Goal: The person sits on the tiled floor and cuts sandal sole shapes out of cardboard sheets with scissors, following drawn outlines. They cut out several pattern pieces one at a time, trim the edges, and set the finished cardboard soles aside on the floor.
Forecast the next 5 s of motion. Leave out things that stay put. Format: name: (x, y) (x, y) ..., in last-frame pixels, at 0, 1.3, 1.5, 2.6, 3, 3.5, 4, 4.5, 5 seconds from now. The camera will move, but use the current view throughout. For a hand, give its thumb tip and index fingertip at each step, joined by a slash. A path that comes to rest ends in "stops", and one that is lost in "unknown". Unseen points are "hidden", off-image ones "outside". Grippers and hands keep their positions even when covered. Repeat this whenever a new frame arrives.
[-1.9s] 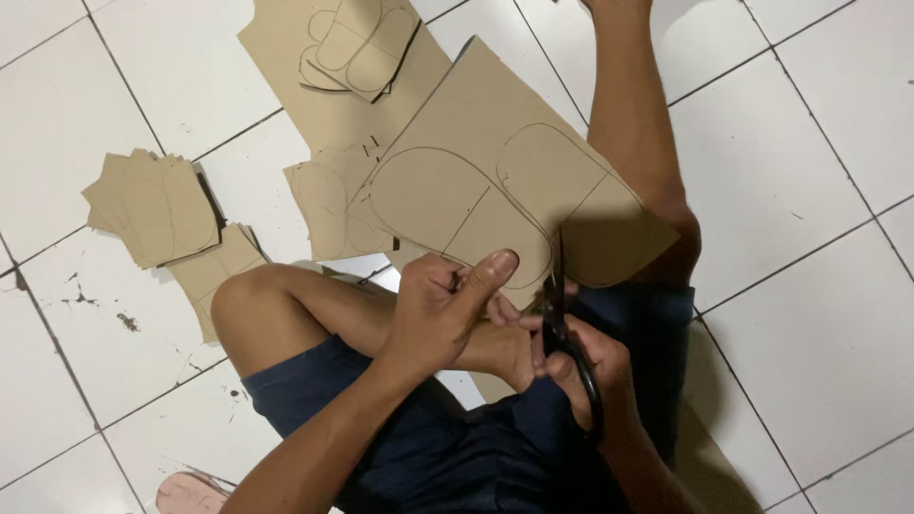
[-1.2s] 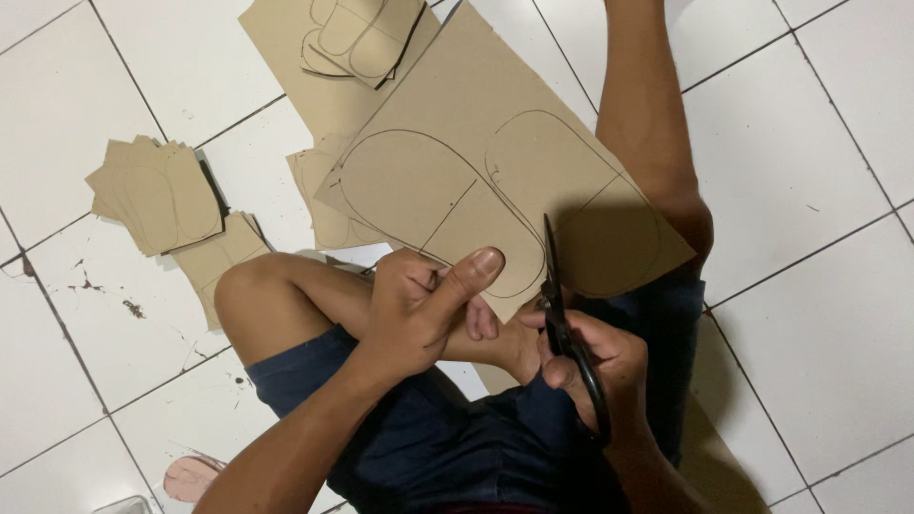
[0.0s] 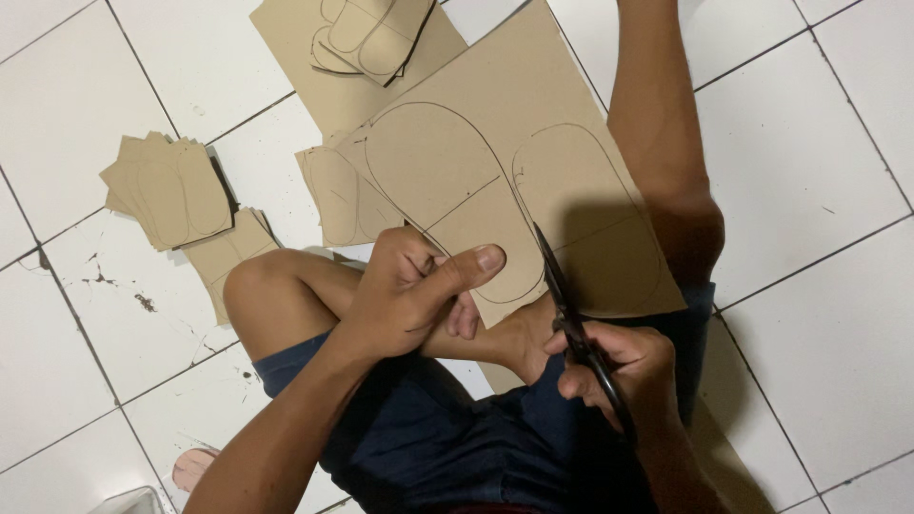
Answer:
black scissors: (570, 327) (594, 325) (596, 330) (573, 336) (572, 337) (568, 338) (566, 343) (571, 315) (557, 334)
cardboard sole with gray backing: (457, 204) (516, 235) (521, 250) (513, 318) (504, 338) (487, 354) (469, 369) (448, 280) (434, 314)
cardboard sheet with sole outline: (588, 217) (625, 231) (629, 242) (610, 253) (614, 263) (603, 284) (589, 300) hidden hidden
left hand: (496, 256)/(473, 313) (516, 249)/(507, 311) (517, 264)/(509, 325) (496, 263)/(482, 327) (501, 274)/(491, 324) (498, 290)/(502, 315) (500, 311)/(488, 336) (540, 317)/(543, 303) (486, 305)/(512, 311)
right hand: (554, 382)/(556, 347) (565, 345)/(569, 331) (565, 348)/(565, 331) (552, 354)/(549, 341) (548, 356)/(538, 336) (541, 366)/(535, 350) (542, 379)/(536, 356) (549, 365)/(542, 327) (553, 386)/(522, 344)

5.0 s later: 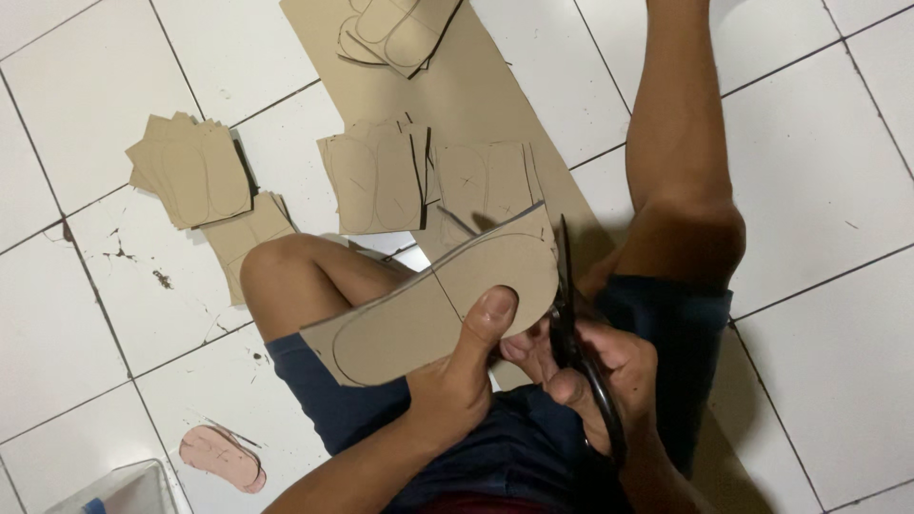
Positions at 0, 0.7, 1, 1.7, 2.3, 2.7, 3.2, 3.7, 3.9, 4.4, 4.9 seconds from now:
black scissors: (564, 331) (564, 345) (566, 359) (556, 354) (557, 372) (552, 370) (560, 370) (567, 365) (566, 356) (566, 377) (562, 371)
cardboard sole with gray backing: (446, 304) (436, 307) (439, 308) (439, 269) (461, 293) (467, 295) (483, 321) (497, 349) (504, 355) (513, 384) (499, 404)
left hand: (497, 298)/(521, 306) (489, 313)/(503, 318) (492, 318)/(504, 320) (445, 277)/(464, 258) (462, 293)/(473, 305) (466, 290)/(478, 296) (482, 309)/(495, 333) (482, 298)/(504, 301) (485, 305)/(505, 310) (495, 321)/(516, 335) (506, 340)/(514, 361)
right hand: (558, 380)/(529, 339) (555, 396)/(531, 350) (564, 404)/(539, 369) (557, 416)/(527, 367) (537, 427)/(536, 386) (522, 420)/(540, 391) (519, 389)/(529, 364) (527, 372)/(533, 345) (535, 369)/(540, 339) (531, 390)/(528, 370) (537, 395)/(526, 354)

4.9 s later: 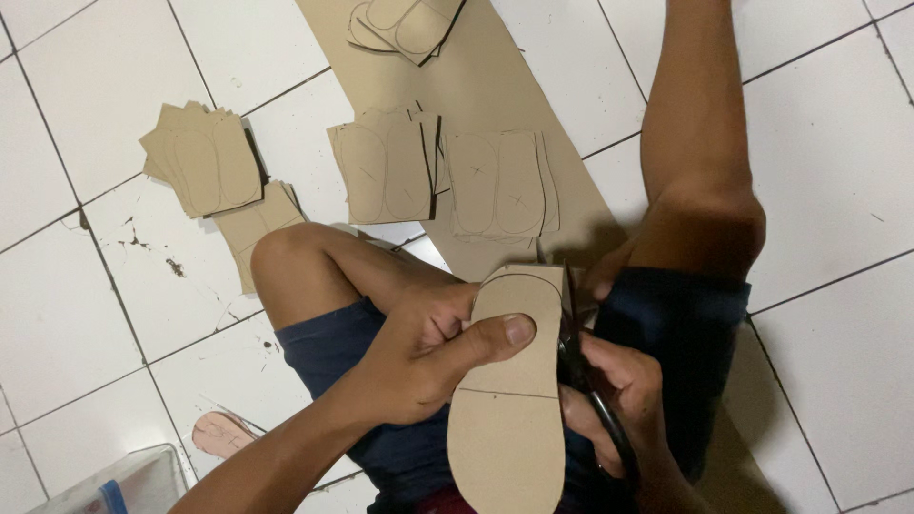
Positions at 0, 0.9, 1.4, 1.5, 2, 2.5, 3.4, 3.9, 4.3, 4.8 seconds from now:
black scissors: (574, 363) (558, 355) (576, 320) (578, 322) (576, 330) (576, 341) (574, 342) (574, 348) (587, 333) (626, 309)
cardboard sole with gray backing: (510, 394) (435, 374) (460, 311) (459, 317) (452, 315) (442, 294) (441, 263) (439, 260) (433, 248) (546, 286)
left hand: (518, 328)/(526, 350) (483, 304)/(463, 336) (506, 287)/(538, 306) (505, 299)/(542, 306) (503, 293)/(525, 320) (498, 291)/(502, 310) (495, 286)/(491, 296) (490, 288)/(483, 297) (487, 267)/(479, 256) (523, 283)/(542, 260)
right hand: (549, 386)/(537, 345) (541, 401)/(540, 373) (565, 358)/(540, 317) (576, 366)/(540, 323) (578, 381)/(552, 348) (577, 392)/(548, 353) (564, 408)/(552, 363) (560, 417)/(565, 378) (565, 379)/(554, 355) (594, 335)/(589, 342)

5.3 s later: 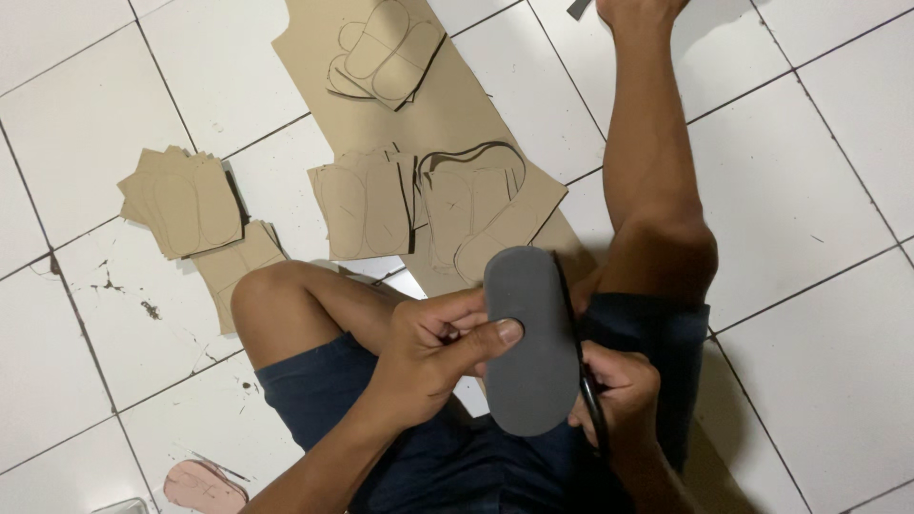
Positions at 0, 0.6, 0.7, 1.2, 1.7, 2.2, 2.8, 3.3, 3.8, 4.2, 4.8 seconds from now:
black scissors: (587, 378) (556, 371) (555, 370) (654, 315) (708, 318) (665, 287) (482, 295) (494, 330) (510, 331) (513, 343) (518, 353)
cardboard sole with gray backing: (531, 340) (421, 286) (420, 284) (565, 300) (624, 292) (575, 252) hidden hidden hidden hidden hidden
cardboard sheet with sole outline: (514, 226) (514, 226) (514, 226) (514, 226) (525, 218) (281, 210) (270, 243) (280, 198) (323, 224) (322, 240) (349, 256)
left hand: (508, 329)/(525, 295) (455, 327)/(484, 321) (448, 328)/(479, 319) (491, 272)/(477, 219) (511, 276)/(505, 209) (312, 243)/(307, 222) (340, 265)/(343, 241) (372, 225)/(365, 192) (403, 252)/(407, 220) (409, 271)/(421, 236) (418, 284)/(431, 247)
right hand: (549, 369)/(556, 367) (544, 446)/(546, 383) (544, 433)/(555, 395) (600, 340)/(606, 339) (661, 331)/(651, 324) (598, 313)/(590, 299) (466, 310)/(467, 306) (489, 362)/(470, 323) (493, 369)/(486, 334) (485, 381)/(492, 351) (493, 397)/(498, 360)

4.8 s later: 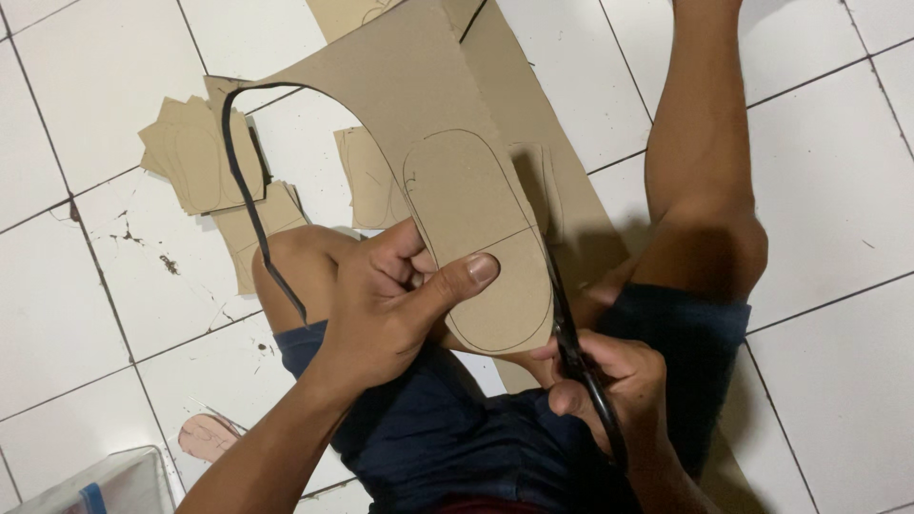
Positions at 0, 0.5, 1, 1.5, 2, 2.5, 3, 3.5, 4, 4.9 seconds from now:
black scissors: (568, 346) (569, 347) (565, 342) (568, 352) (581, 373) (599, 378) (592, 368) (592, 361) (586, 356) (576, 354)
cardboard sheet with sole outline: (473, 234) (476, 233) (486, 254) (497, 282) (518, 311) (545, 353) (545, 365) (537, 373) (522, 374) (480, 369)
left hand: (480, 266)/(492, 226) (479, 263)/(494, 229) (487, 280)/(503, 244) (488, 271)/(508, 248) (507, 292)/(525, 269) (527, 310)/(520, 337) (529, 314)/(526, 336) (534, 316)/(493, 347) (533, 318)/(487, 345) (516, 314)/(486, 332)
right hand: (542, 391)/(543, 350) (545, 389)/(547, 361) (533, 364)/(535, 344) (540, 366)/(545, 362) (549, 370)/(547, 367) (566, 365)/(555, 341) (569, 374)/(557, 354) (566, 376)/(554, 333) (561, 381)/(550, 348) (555, 388)/(556, 363)

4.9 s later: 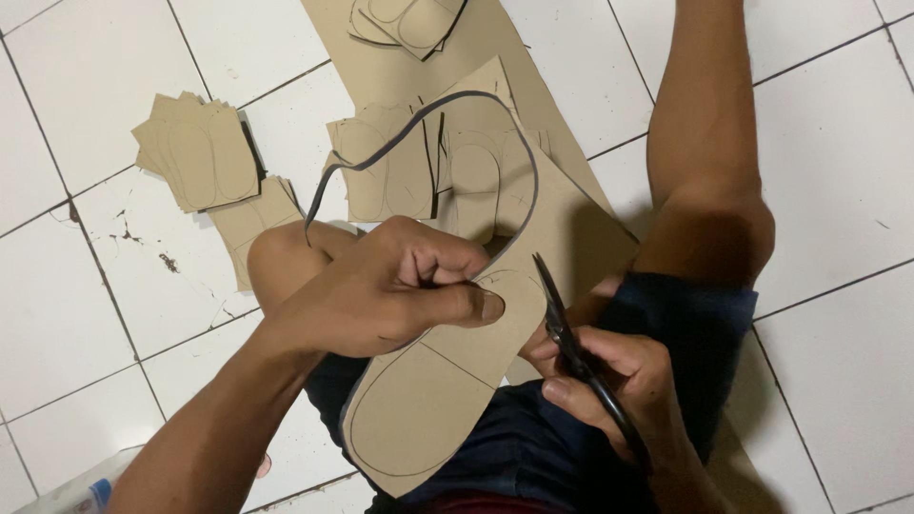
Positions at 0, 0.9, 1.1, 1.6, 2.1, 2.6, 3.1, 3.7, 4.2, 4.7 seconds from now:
black scissors: (566, 346) (571, 318) (571, 322) (579, 325) (583, 323) (584, 325) (588, 325) (580, 326) (569, 320) (573, 342)
cardboard sheet with sole outline: (454, 366) (452, 293) (446, 287) (446, 280) (447, 279) (439, 266) (452, 230) (460, 230) (465, 201) (480, 235)
left hand: (493, 306)/(461, 326) (511, 273)/(531, 301) (502, 271)/(521, 294) (510, 268)/(516, 298) (515, 269)/(523, 293) (511, 273)/(510, 295) (501, 261)/(507, 260) (502, 268)/(511, 271) (474, 222)/(489, 232) (479, 249)/(498, 266)
right hand: (543, 382)/(545, 356) (552, 350)/(538, 312) (552, 360)/(539, 313) (564, 375)/(555, 333) (572, 377)/(557, 325) (578, 390)/(559, 337) (571, 370)/(558, 327) (574, 377)/(552, 336) (554, 396)/(548, 344) (542, 390)/(548, 358)

